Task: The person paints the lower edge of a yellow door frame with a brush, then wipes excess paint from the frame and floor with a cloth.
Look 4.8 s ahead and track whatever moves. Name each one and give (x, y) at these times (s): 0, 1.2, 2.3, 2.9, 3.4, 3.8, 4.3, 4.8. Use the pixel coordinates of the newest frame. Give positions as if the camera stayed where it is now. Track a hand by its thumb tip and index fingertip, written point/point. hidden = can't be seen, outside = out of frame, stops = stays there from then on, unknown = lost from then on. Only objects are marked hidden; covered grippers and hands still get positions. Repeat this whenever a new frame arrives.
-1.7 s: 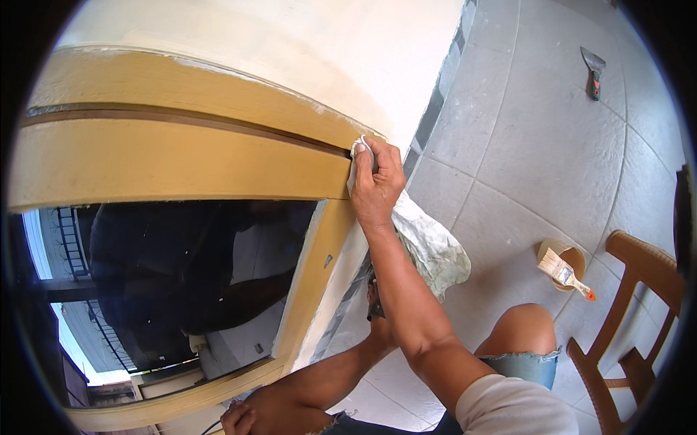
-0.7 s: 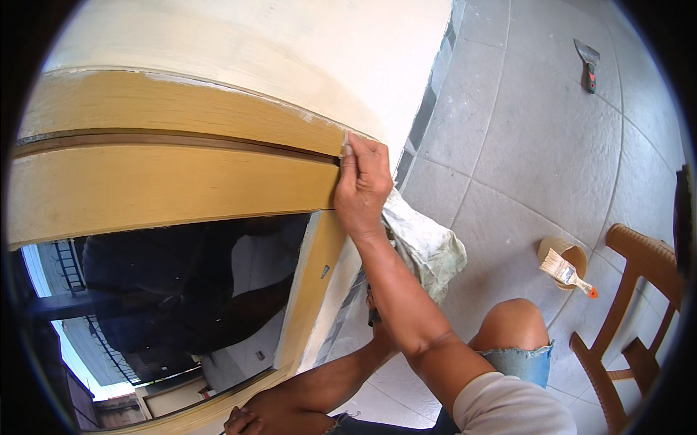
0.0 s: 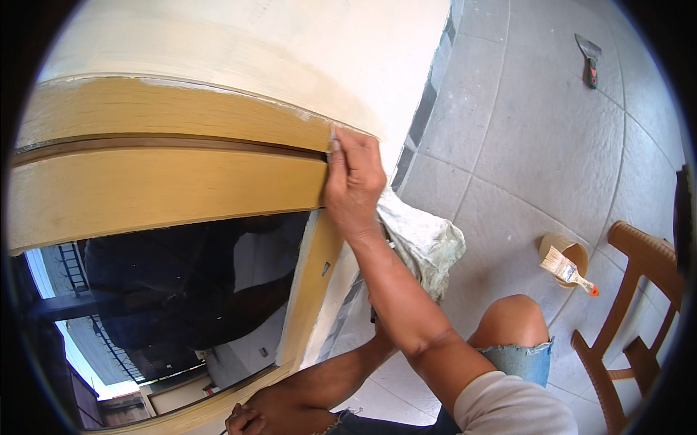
stained white cloth: (416, 234) (408, 223) (417, 223) (372, 230) (402, 256) (372, 374) (287, 358) (174, 303)
left hand: outside/(262, 417) outside/(272, 425) outside/(274, 424) outside/(278, 426) (302, 433)/(271, 406) (363, 387)/(357, 317) (312, 388)/(287, 285) (192, 391)/(237, 281)
right hand: (340, 144)/(339, 130) (312, 133)/(312, 117) (342, 163)/(354, 136) (361, 218)/(376, 215) (313, 279)/(313, 236) (232, 420)/(213, 410) (220, 193)/(237, 167) (128, 135)/(124, 102)

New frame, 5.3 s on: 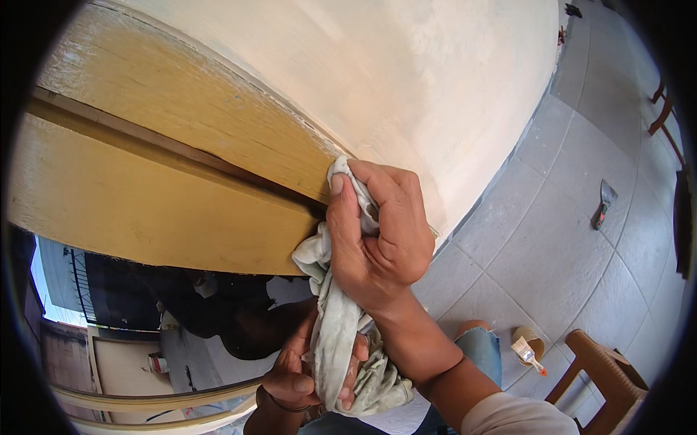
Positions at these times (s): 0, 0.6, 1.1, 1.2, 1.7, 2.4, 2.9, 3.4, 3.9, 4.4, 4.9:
stained white cloth: (338, 315) (344, 316) (321, 316) (332, 319) (357, 319) (373, 311) (363, 309) (377, 310) (374, 307) (376, 306) (384, 303)
left hand: (293, 389)/(339, 298) (293, 388)/(342, 301) (276, 396)/(331, 297) (278, 397)/(337, 300) (306, 382)/(357, 307) (323, 374)/(368, 304) (317, 380)/(362, 305) (326, 379)/(371, 302) (337, 376)/(370, 305) (343, 374)/(373, 306) (352, 367)/(378, 303)
right hand: (343, 180)/(354, 163) (348, 179)/(353, 164) (310, 154)/(315, 134) (326, 163)/(330, 147) (364, 200)/(370, 191) (387, 203)/(394, 196) (377, 194)/(382, 189) (387, 201)/(393, 196) (385, 200)/(390, 197) (389, 204)/(393, 200) (397, 211)/(402, 208)

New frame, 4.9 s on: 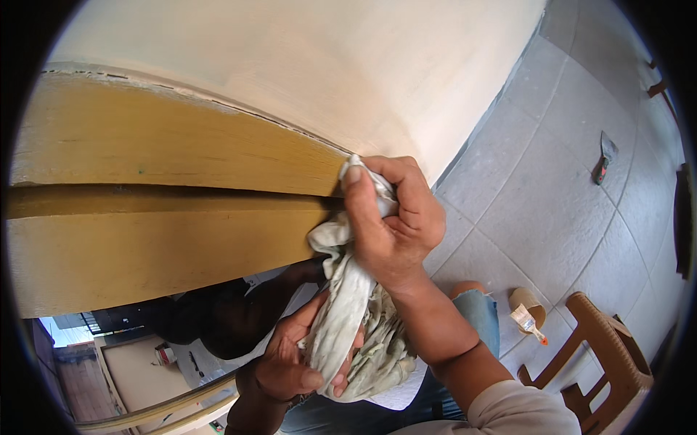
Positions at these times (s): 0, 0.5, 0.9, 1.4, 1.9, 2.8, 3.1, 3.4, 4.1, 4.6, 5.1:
stained white cloth: (346, 299) (358, 296) (355, 295) (381, 292) (372, 287) (375, 278) (380, 276) (381, 273) (368, 278) (375, 271) (388, 274)
left hand: (314, 381)/(346, 287) (328, 380)/(354, 288) (328, 379)/(351, 290) (360, 354)/(376, 295) (349, 367)/(367, 301) (355, 340)/(371, 290) (363, 331)/(375, 288) (363, 332)/(374, 292) (351, 353)/(365, 299) (357, 344)/(369, 296) (375, 334)/(383, 289)
right hand: (353, 172)/(359, 166) (366, 173)/(373, 168) (361, 172)/(368, 166) (400, 205)/(398, 201) (373, 194)/(386, 180) (387, 192)/(391, 185) (391, 193)/(394, 189) (392, 194)/(397, 188) (382, 183)/(383, 177) (383, 186)/(389, 181) (398, 196)/(402, 192)

